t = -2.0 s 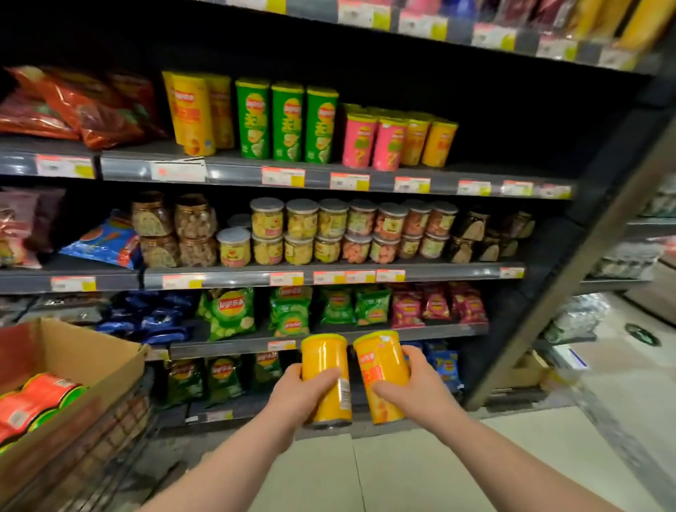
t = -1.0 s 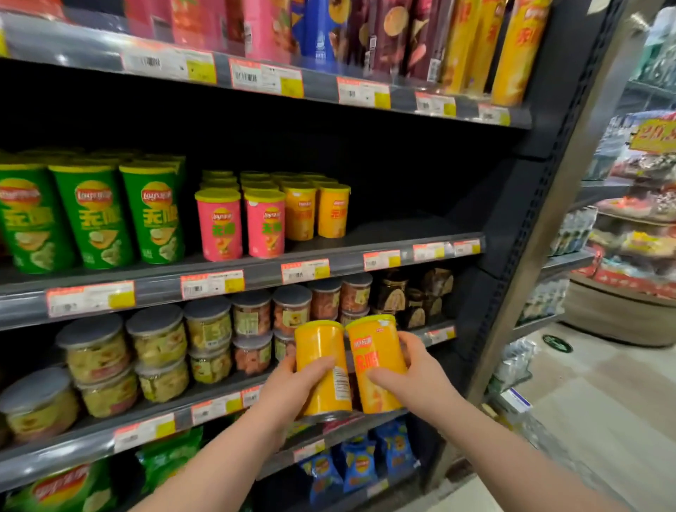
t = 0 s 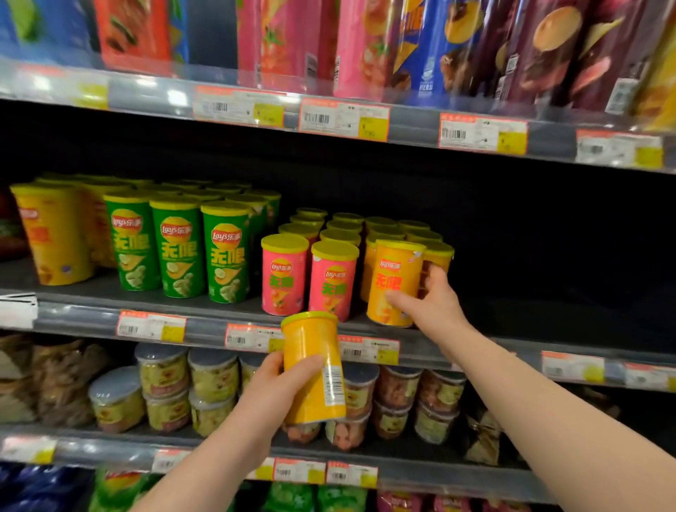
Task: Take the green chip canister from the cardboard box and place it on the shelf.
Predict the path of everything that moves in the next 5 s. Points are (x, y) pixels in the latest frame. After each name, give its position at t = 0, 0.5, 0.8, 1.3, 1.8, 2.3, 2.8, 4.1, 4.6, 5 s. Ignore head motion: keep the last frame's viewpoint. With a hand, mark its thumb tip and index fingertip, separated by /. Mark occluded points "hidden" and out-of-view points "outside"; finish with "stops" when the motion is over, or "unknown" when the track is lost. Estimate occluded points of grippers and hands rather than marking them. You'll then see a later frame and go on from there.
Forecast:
short yellow chip canister: (394, 283) (384, 284) stops
short yellow chip canister: (314, 367) (323, 369) (325, 370) (352, 353) (438, 304) (442, 295) (443, 296) (433, 289) (440, 289) (440, 289)
left hand: (320, 350)/(308, 345) (329, 349)/(316, 346) (332, 351)/(317, 346) (359, 339)/(348, 329) (433, 309)/(409, 291) (392, 366)/(380, 330) (392, 368)/(378, 332) (394, 370)/(382, 325) (369, 408)/(355, 387) (313, 460)/(294, 431)
right hand: (384, 291)/(413, 261) (378, 300)/(400, 262) (378, 299)/(401, 264) (398, 295)/(411, 269) (439, 299)/(443, 277) (427, 296)/(462, 267) (436, 316)/(459, 279) (435, 314)/(461, 281) (381, 388)/(373, 370) (333, 448)/(321, 420)

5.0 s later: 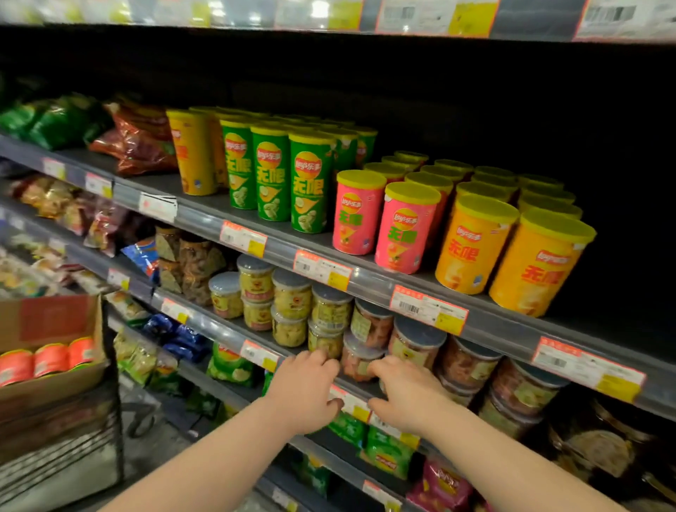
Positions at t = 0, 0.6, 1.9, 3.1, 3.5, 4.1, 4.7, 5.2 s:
short green chip canister: hidden hidden outside outside outside outside outside (5, 361)
left hand: (343, 396)/(335, 365) (195, 459)/(183, 430) outside outside outside outside outside outside
right hand: (365, 393)/(362, 365) (225, 440)/(224, 409) outside outside/(7, 374) outside/(5, 395) outside/(14, 407) outside/(15, 394) (0, 365)/(28, 352)

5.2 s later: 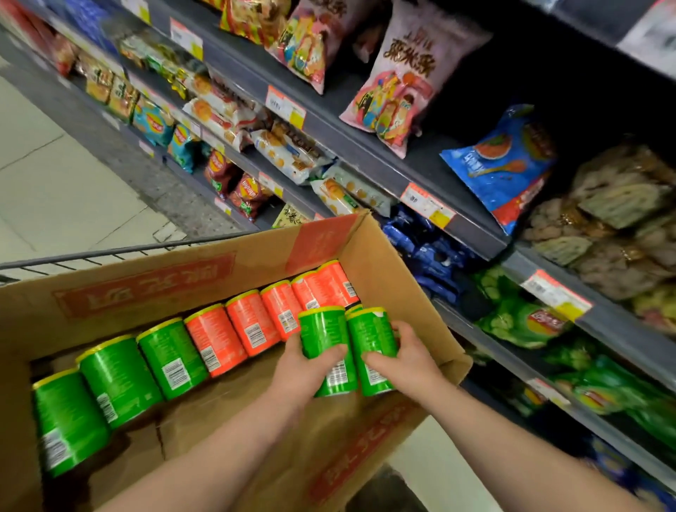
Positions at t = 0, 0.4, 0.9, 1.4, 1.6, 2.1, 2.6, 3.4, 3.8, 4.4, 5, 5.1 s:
short green chip canister: (374, 350) (495, 401) outside outside hidden hidden outside hidden hidden outside outside outside
short green chip canister: (328, 352) (434, 377) outside outside outside hidden outside hidden hidden hidden hidden hidden
left hand: (346, 347)/(318, 332) (463, 384)/(428, 358) outside outside outside unknown
right hand: (366, 353)/(380, 328) (480, 401)/(504, 371) outside outside outside unknown

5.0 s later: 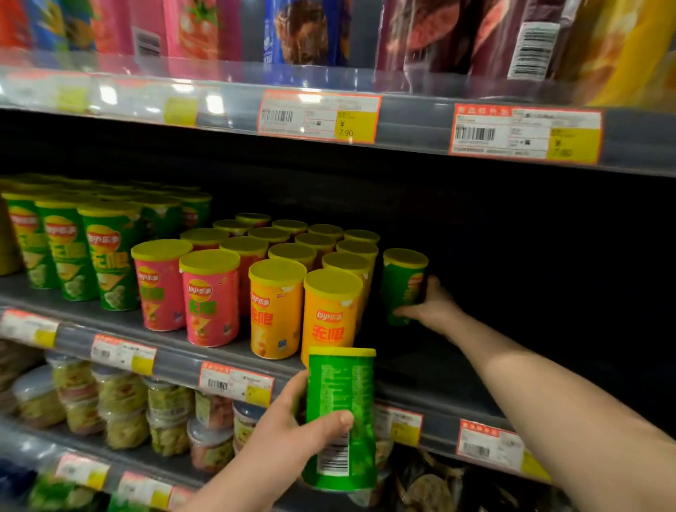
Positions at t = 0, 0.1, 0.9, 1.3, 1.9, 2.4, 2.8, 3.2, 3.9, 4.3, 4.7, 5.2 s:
short green chip canister: (341, 419) (345, 420) (421, 350) (454, 306) (449, 296) (446, 291) (445, 290) (445, 290) (445, 290) (445, 290) (445, 290) hidden
left hand: (357, 436)/(340, 369) (368, 454)/(344, 372) (437, 359)/(404, 316) (429, 424)/(426, 363) (418, 420)/(420, 371) (418, 417)/(418, 368) (418, 417)/(419, 367) (422, 423)/(424, 368) outside/(344, 469) outside outside outside
right hand: (397, 311)/(422, 279) (391, 308)/(416, 282) (447, 352)/(406, 324) (441, 319)/(454, 285) (432, 316)/(463, 291) (433, 316)/(456, 292) (439, 324)/(465, 297) (445, 372)/(461, 345) outside/(381, 466) outside outside outside

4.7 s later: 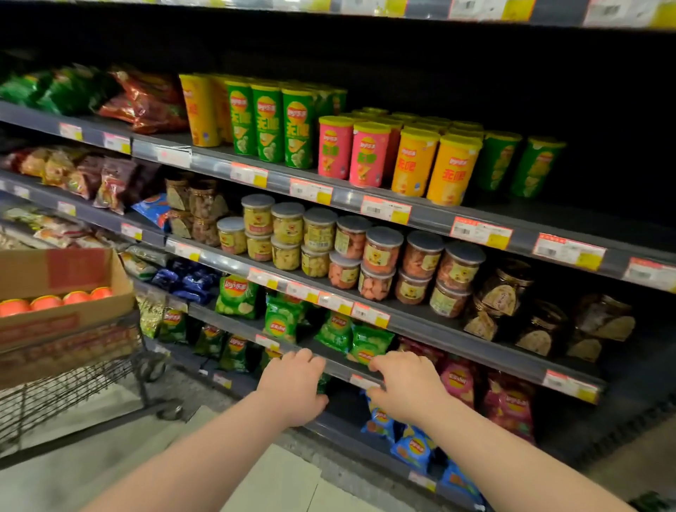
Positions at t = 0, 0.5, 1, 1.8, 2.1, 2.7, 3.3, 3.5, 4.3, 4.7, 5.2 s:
short green chip canister: hidden hidden (74, 320) (74, 320) (74, 320) (74, 320) (74, 320) (70, 325) (58, 333) (49, 297) (71, 266)
short green chip canister: hidden hidden (97, 311) (97, 311) (97, 311) (97, 311) (101, 314) (99, 321) (91, 328) (86, 295) (110, 267)
left hand: (329, 393)/(322, 362) (170, 381)/(167, 360) (33, 386)/(28, 369) (14, 312)/outside (23, 303)/(11, 302) (35, 311)/(33, 309) (66, 329)/(62, 334) (73, 329)/(65, 337) (72, 330)/(60, 342) (64, 295)/(56, 303) (80, 260)/(85, 270)
right hand: (368, 383)/(369, 362) (202, 364)/(213, 347) (72, 364)/(87, 350) (56, 295)/(64, 290) (67, 288)/(74, 285) (81, 296)/(92, 294) (94, 319)/(108, 315) (95, 320)/(111, 317) (79, 329)/(105, 322) (71, 296)/(99, 291) (97, 270)/(120, 261)

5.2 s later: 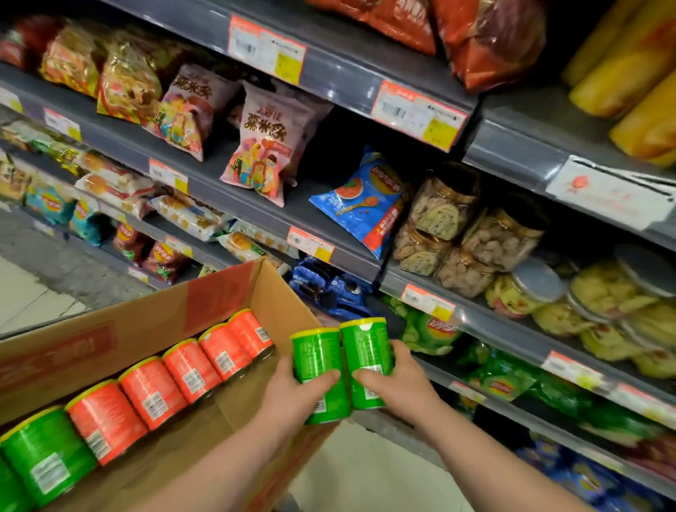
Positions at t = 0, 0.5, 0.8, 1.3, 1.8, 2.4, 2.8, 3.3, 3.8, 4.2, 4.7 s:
short green chip canister: (321, 376) (508, 497) outside outside outside outside outside outside outside outside outside
short green chip canister: (369, 362) outside outside outside outside outside outside outside outside outside outside
left hand: (344, 373)/(313, 355) outside/(504, 468) outside outside outside outside outside outside outside outside outside
right hand: (354, 373)/(375, 344) outside/(583, 496) outside outside outside outside outside outside outside outside outside

